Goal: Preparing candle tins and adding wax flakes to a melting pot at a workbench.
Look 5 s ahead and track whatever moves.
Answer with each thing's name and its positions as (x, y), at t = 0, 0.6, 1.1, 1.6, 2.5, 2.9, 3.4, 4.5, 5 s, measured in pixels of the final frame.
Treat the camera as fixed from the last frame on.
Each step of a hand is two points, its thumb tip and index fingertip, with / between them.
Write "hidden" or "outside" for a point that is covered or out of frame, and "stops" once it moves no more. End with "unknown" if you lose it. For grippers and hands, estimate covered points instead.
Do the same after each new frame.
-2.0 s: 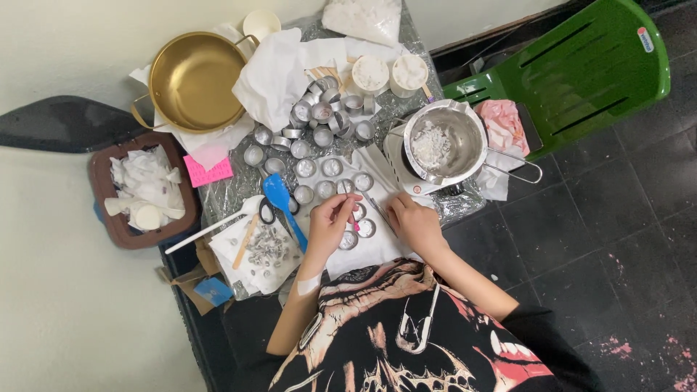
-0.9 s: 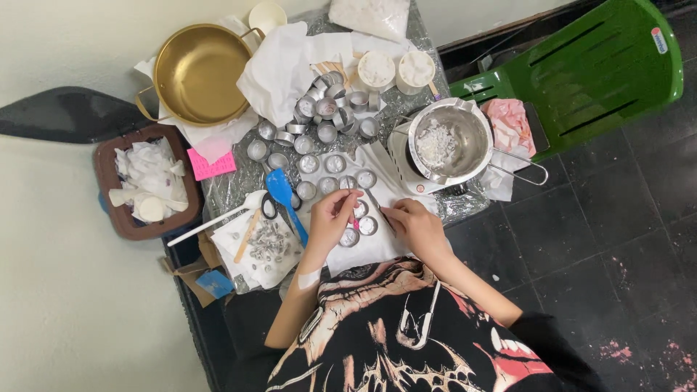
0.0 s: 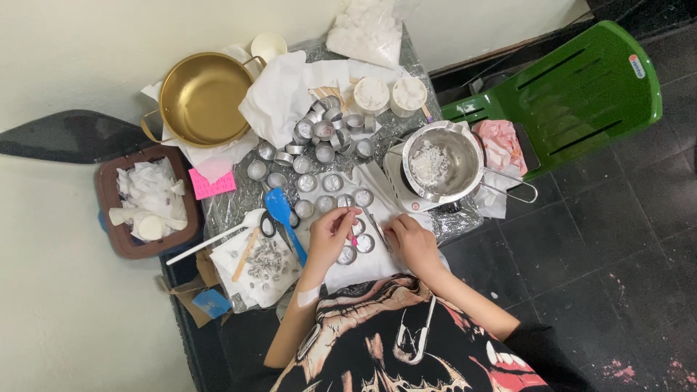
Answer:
thin metal pick with pink end: (350, 225) (350, 225) (353, 225) (345, 224) (353, 227) hidden hidden hidden (418, 195)
flat metal spatula tool: (375, 226) (375, 226) (375, 226) (376, 226) (371, 234) (365, 206) (374, 204) (360, 180) (418, 176)
left hand: (353, 215)/(359, 212) (352, 215)/(358, 212) (355, 215)/(361, 212) (349, 215)/(352, 208) (357, 220)/(361, 215) (373, 212)/(367, 217) (383, 212)/(387, 202) (353, 200)/(364, 192) (409, 193)/(416, 185)
right hand: (387, 234)/(389, 229) (394, 235)/(399, 230) (457, 165)/(456, 157) (383, 233)/(377, 223) (372, 232)/(371, 229) (381, 219)/(372, 220) (392, 215)/(385, 228) (364, 233)/(369, 219) (436, 205)/(437, 196)

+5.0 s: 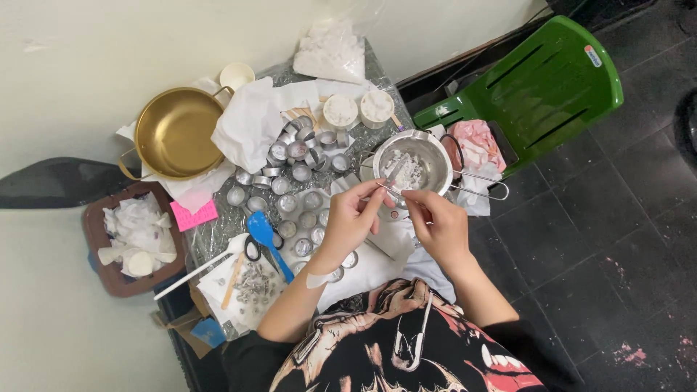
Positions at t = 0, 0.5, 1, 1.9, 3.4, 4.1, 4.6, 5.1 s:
thin metal pick with pink end: (392, 193) (410, 188) (415, 185) (425, 192) (430, 183) (436, 177) (422, 191) (424, 184)
flat metal spatula tool: (389, 174) (402, 174) (405, 170) (409, 178) (405, 186) (405, 179) (407, 180) (404, 185)
left hand: (382, 192)/(389, 183) (395, 192)/(400, 188) (396, 187)/(401, 185) (398, 197)/(405, 199) stops
right hand: (410, 201)/(409, 192) (427, 196)/(420, 191) (418, 195)/(424, 199) (427, 194)/(434, 205) (433, 185)/(442, 199) (443, 184)/(451, 197) (427, 193)/(431, 201) (429, 185)/(433, 194)

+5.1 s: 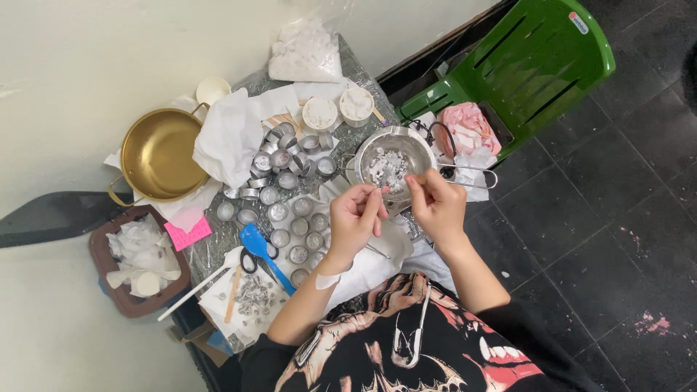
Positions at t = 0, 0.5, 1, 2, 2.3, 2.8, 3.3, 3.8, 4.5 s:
thin metal pick with pink end: (405, 176) (413, 175) (400, 185) (408, 178) (408, 175) (410, 172) (425, 160) (402, 187) (415, 163)
flat metal spatula tool: (388, 179) (385, 163) (392, 168) (386, 178) (388, 176) (388, 178) (389, 171) (383, 172) (383, 178)
left hand: (378, 194)/(386, 193) (374, 180)/(374, 172) (381, 183)/(382, 183) (380, 187)/(382, 188) (380, 187)/(382, 188) (379, 189)/(381, 191) (378, 188)/(379, 189) (382, 184)/(378, 179) (382, 192)/(379, 184)
right hand: (410, 176)/(415, 185) (420, 179)/(428, 189) (403, 188)/(409, 191) (414, 179)/(422, 191) (415, 179)/(423, 191) (414, 176)/(425, 190) (431, 165)/(440, 179) (404, 189)/(412, 196) (421, 167)/(430, 179)

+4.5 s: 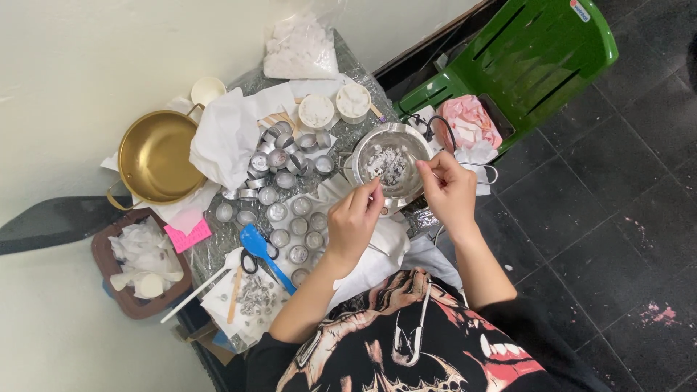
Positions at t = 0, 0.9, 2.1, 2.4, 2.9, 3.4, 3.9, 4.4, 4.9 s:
thin metal pick with pink end: (414, 159) (399, 182) (419, 150) (429, 151) (427, 154) (417, 165) (415, 171) (426, 165) (422, 166)
flat metal spatula tool: (380, 176) (379, 168) (375, 176) (369, 180) (377, 175) (398, 169) (388, 168) (383, 165) (379, 165)
left hand: (380, 190)/(377, 182) (376, 184)/(374, 179) (370, 191)/(367, 186) (366, 193)/(361, 189) (374, 188)/(371, 182) (387, 186)/(385, 177) (385, 183)/(382, 175) (374, 181)/(372, 176) (370, 181)/(368, 175)
right hand: (420, 164)/(430, 175) (401, 186)/(407, 188) (426, 162)/(431, 162) (444, 161)/(442, 154) (440, 166)/(442, 160) (425, 174)/(427, 174) (425, 177)/(426, 182) (431, 174)/(435, 168) (430, 173)/(432, 166)

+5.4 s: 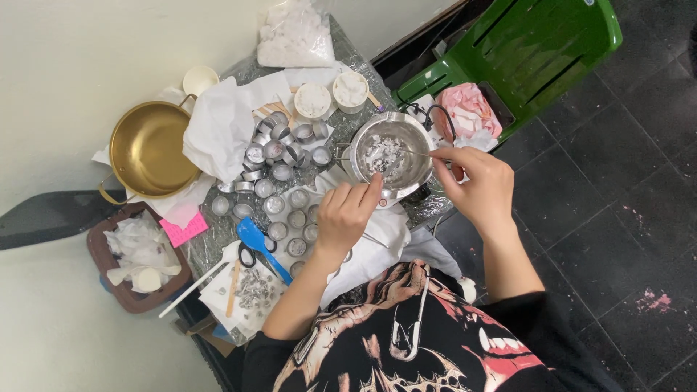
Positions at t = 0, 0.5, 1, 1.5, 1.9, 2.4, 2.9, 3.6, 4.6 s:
thin metal pick with pink end: (426, 155) (425, 151) (426, 156) (398, 219) hidden hidden hidden hidden hidden
flat metal spatula tool: (382, 170) (378, 168) (373, 165) (325, 184) (333, 198) (381, 226) (370, 225) (359, 220) (348, 219)
left hand: (374, 189)/(379, 174) (372, 182)/(371, 176) (362, 180)/(360, 176) (323, 204)/(329, 192) (328, 221)/(322, 216) (361, 245)/(356, 235) (363, 175)/(351, 172) (310, 209)/(308, 195) (296, 203)/(291, 195)
right hand: (436, 160)/(434, 155) (438, 157)/(436, 150) (433, 162)/(436, 158) (399, 222)/(391, 214) (371, 230)/(365, 213) (376, 235)/(376, 233) (373, 238)/(385, 240) (363, 239)/(356, 226) (355, 228)/(357, 220)

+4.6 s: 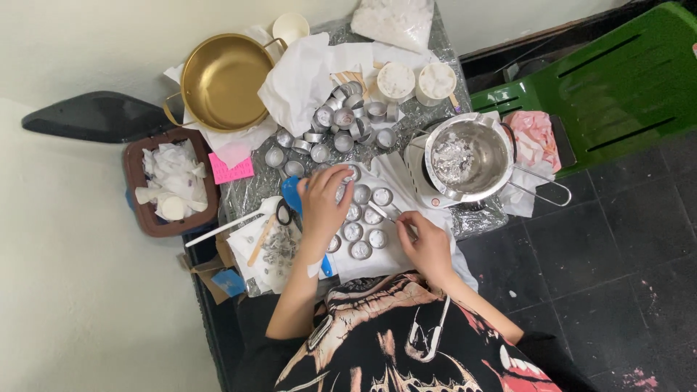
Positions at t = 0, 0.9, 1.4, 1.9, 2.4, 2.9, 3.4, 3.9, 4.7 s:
paper cup of wax flakes: (395, 83) (396, 91) (398, 98) (442, 158) (450, 162) (450, 151) (453, 151) (453, 150) (448, 145)
wooden craft stick: hidden (414, 72) (401, 78) (386, 86) stops
left hand: (352, 183)/(350, 174) (401, 118)/(377, 69) (409, 124)/(371, 72) (443, 186)/(437, 135) (445, 187)/(448, 136) (442, 177)/(453, 127) (445, 180)/(449, 125) (447, 179)/(452, 124) (443, 174)/(445, 119)
right hand: (399, 224)/(403, 218) (426, 86)/(413, 74) (414, 109)/(410, 86) (449, 174)/(462, 147) (461, 163)/(466, 150) (495, 156)/(490, 146) (465, 175)/(474, 150) (471, 162)/(471, 153) (488, 163)/(480, 148)

